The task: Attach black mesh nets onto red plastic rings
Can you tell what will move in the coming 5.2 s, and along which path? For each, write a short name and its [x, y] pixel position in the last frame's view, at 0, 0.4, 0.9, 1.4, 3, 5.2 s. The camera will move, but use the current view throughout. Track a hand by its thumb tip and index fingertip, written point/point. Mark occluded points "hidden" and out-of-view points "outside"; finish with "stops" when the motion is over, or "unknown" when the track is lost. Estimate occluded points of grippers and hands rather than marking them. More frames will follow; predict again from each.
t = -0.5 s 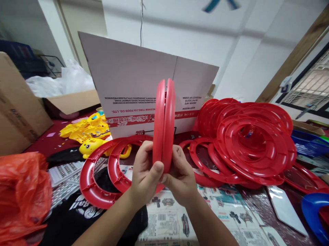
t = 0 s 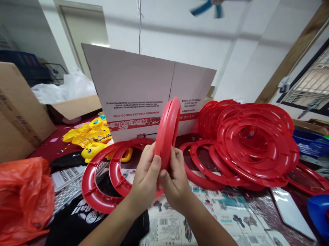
red plastic ring with black mesh: [167, 137] [171, 133] [170, 131] [165, 134] [160, 139] [169, 146]
left hand: [157, 152]/[165, 142] [153, 162]/[160, 150] [153, 169]/[159, 151] [155, 166]/[162, 154] [159, 167]/[165, 154] [169, 173]/[159, 160]
right hand: [160, 169]/[161, 140] [158, 173]/[166, 144] [159, 177]/[160, 149] [160, 179]/[158, 146] [161, 180]/[157, 149] [157, 228]/[160, 147]

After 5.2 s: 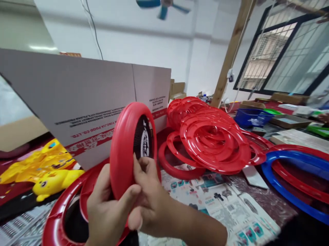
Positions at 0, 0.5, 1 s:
red plastic ring with black mesh: [133, 150] [167, 220] [188, 240]
right hand: [111, 245]/[124, 153] [204, 221]/[198, 189] outside/[216, 229]

